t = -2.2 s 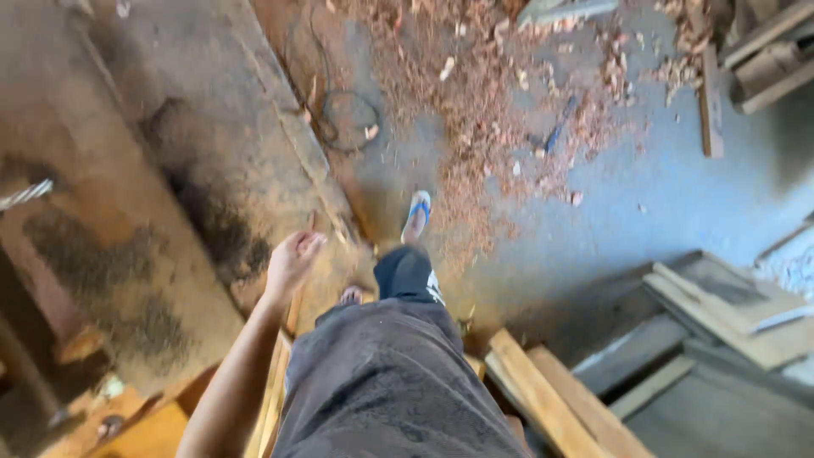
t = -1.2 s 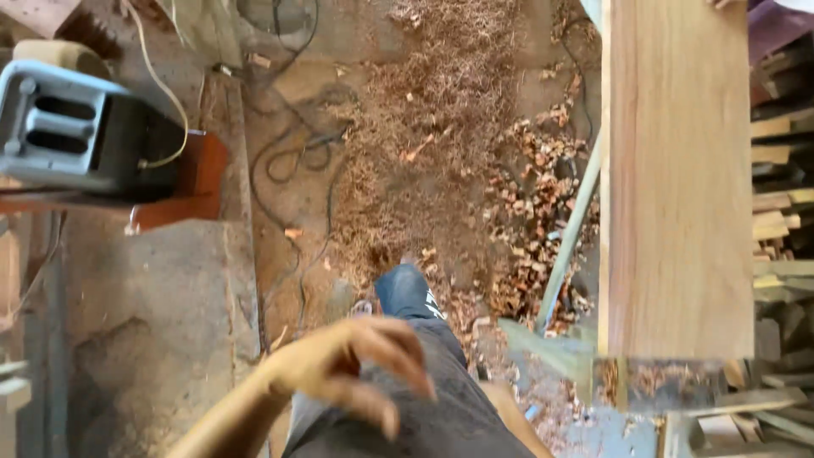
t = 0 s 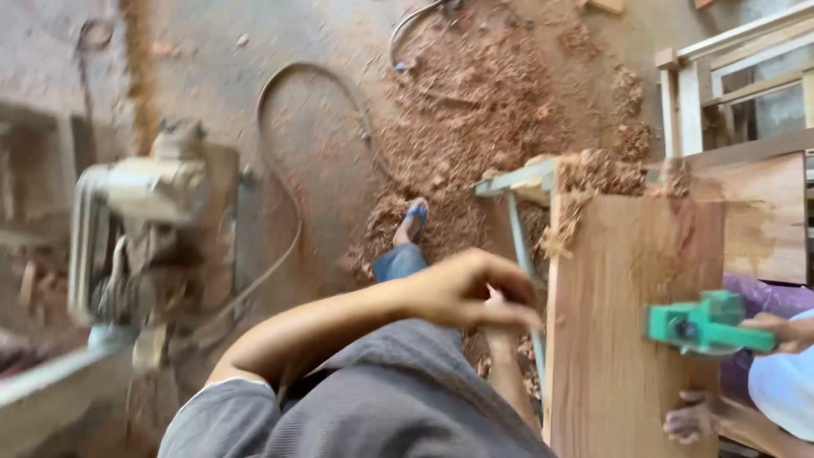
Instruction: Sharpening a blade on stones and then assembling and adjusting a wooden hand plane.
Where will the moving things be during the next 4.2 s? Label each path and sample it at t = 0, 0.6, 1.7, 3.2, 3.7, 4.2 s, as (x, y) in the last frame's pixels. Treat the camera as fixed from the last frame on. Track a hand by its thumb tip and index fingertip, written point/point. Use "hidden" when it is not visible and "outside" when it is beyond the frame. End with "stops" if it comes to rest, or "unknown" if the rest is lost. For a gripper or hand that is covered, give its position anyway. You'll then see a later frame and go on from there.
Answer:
flat steel plane blade: (499, 236) outside outside outside outside outside
left hand: (525, 333)/(527, 322) outside outside outside outside outside
right hand: (451, 277)/(466, 260) outside outside outside outside outside

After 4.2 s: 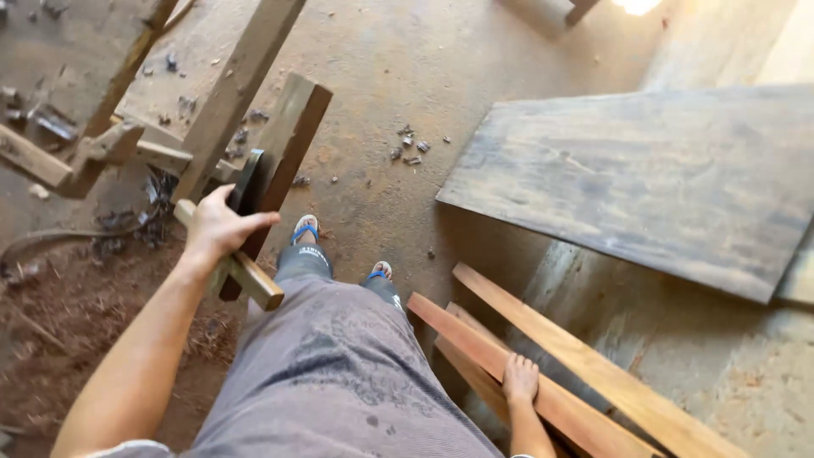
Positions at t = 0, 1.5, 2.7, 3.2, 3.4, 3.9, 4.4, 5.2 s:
flat steel plane blade: (247, 179) outside outside outside (380, 64) outside (169, 18) (180, 27)
wooden hand plane with cross handle: (273, 172) outside outside stops
left hand: (276, 219)/(243, 193) outside outside outside outside outside outside outside
right hand: (511, 367)/(514, 356) outside outside outside (383, 57)/(387, 62) outside (186, 23)/(189, 32) (187, 29)/(187, 37)

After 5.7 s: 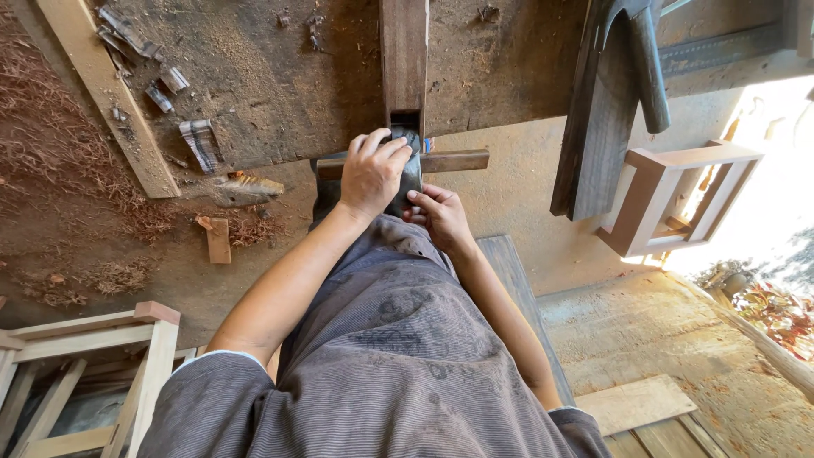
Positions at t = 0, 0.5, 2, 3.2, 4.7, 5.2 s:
flat steel plane blade: (410, 176) (398, 174) (618, 328) hidden hidden hidden
wooden hand plane with cross handle: (404, 83) (404, 60) (663, 279) (562, 275) (626, 214) (635, 223)
small dark metal chip breaker: (404, 140) (394, 139) (643, 321) hidden hidden hidden
left hand: (404, 160)/(407, 149) (402, 144)/(374, 110) (635, 317)/(670, 265) (607, 269)/(621, 274) (583, 90)/(684, 64) (594, 96)/(692, 76)
right hand: (414, 193)/(409, 193) (418, 187)/(424, 161) (609, 333)/(639, 339) (583, 216)/(606, 203) (579, 151)/(585, 152) (572, 170)/(585, 170)

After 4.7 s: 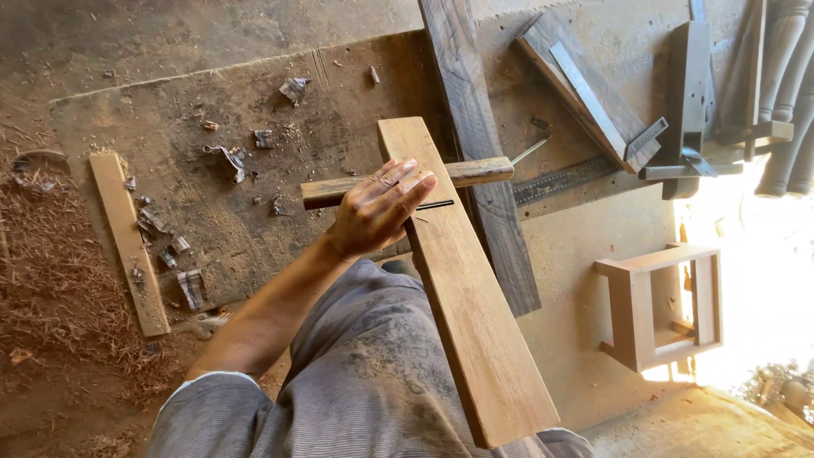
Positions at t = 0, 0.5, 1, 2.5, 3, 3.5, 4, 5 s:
flat steel plane blade: hidden hidden (430, 232) (490, 247) (486, 235) (481, 223) (477, 212) hidden
wooden hand plane with cross handle: (460, 274) (467, 278) (418, 139) (393, 175) (458, 266) (453, 245) (382, 148) (465, 294)
small dark metal chip breaker: hidden hidden (426, 187) (456, 218) (452, 208) (448, 197) (444, 186) hidden
claw hammer with dark handle: hidden hidden (504, 304) (506, 337) (514, 294) (513, 264) (490, 300) hidden
left hand: (403, 199)/(432, 176) (411, 202)/(441, 180) (435, 183)/(417, 131) (460, 219)/(437, 196) (431, 219)/(433, 190) (413, 199)/(449, 175) (439, 179)/(437, 175) (468, 240)/(473, 191)
right hand: (486, 253)/(495, 254) (481, 267)/(495, 267) (501, 308)/(523, 288) (481, 325)/(502, 311) (498, 288)/(512, 278) (502, 264)/(516, 256) (464, 294)/(483, 277) (458, 264)/(455, 247)

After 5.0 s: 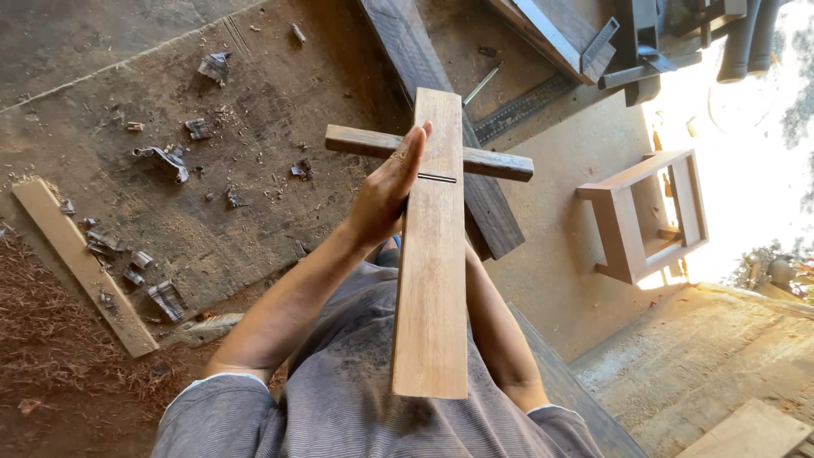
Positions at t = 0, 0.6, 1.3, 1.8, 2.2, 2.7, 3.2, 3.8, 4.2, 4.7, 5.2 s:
wooden hand plane with cross handle: (434, 239) (430, 253) (451, 243) (450, 202) (451, 195) (469, 214) (463, 216) (442, 97) (423, 110) (427, 119) (436, 122)
claw hammer with dark handle: hidden hidden hidden hidden (460, 307) (497, 214) (494, 214) (475, 229) (466, 218) (457, 267) (463, 265)
left hand: (427, 185)/(416, 129) (428, 195)/(419, 142) (447, 189)/(453, 139) (434, 149)/(439, 98) (431, 144)/(436, 88) (453, 156)/(467, 105) (447, 156)/(459, 107) (429, 155)/(411, 86) (419, 173)/(398, 104) (423, 168)/(401, 91) (423, 178)/(409, 104)
right hand: (433, 216)/(427, 199) (439, 204)/(438, 187) (463, 179)/(466, 162) (469, 178)/(475, 160) (471, 161)/(480, 143) (512, 141)/(525, 124) (462, 250)/(482, 228) (456, 233)/(468, 232) (448, 228)/(461, 216) (426, 279)/(469, 257) (439, 273)/(479, 249)

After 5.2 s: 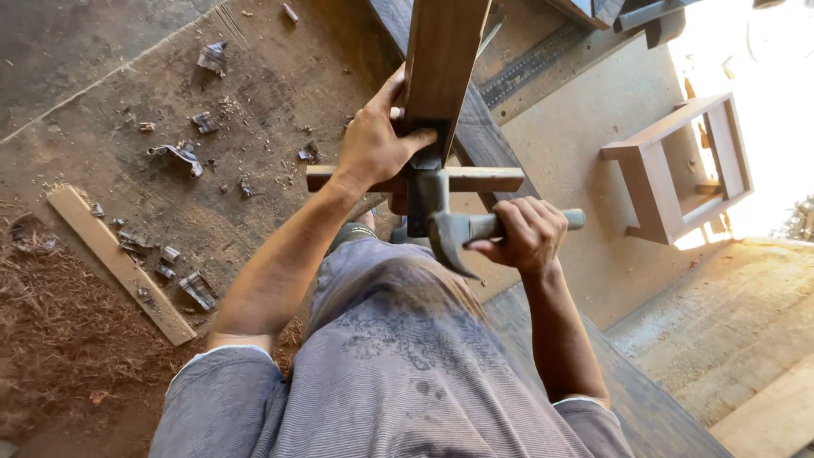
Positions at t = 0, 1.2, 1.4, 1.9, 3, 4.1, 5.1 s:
wooden hand plane with cross handle: (441, 76) (414, 71) (413, 68) (411, 67) (414, 152) (440, 130) (465, 134)
small dark metal chip breaker: (429, 144) (422, 124) (421, 122) (421, 123) hidden hidden hidden
claw hammer with dark handle: (483, 226) (439, 230) (456, 218) (452, 223) (506, 167) (493, 161) (506, 144)
left hand: (433, 139)/(411, 60) (426, 106)/(393, 49) (423, 106)/(391, 49) (428, 109)/(400, 56) (401, 111)/(386, 55) (420, 85)/(413, 14) (441, 75)/(443, 13)
right hand: (459, 236)/(499, 209) (421, 243)/(440, 211) (433, 229)/(456, 200) (440, 234)/(462, 208) (488, 161)/(506, 140) (485, 171)/(484, 146) (487, 190)/(492, 169)

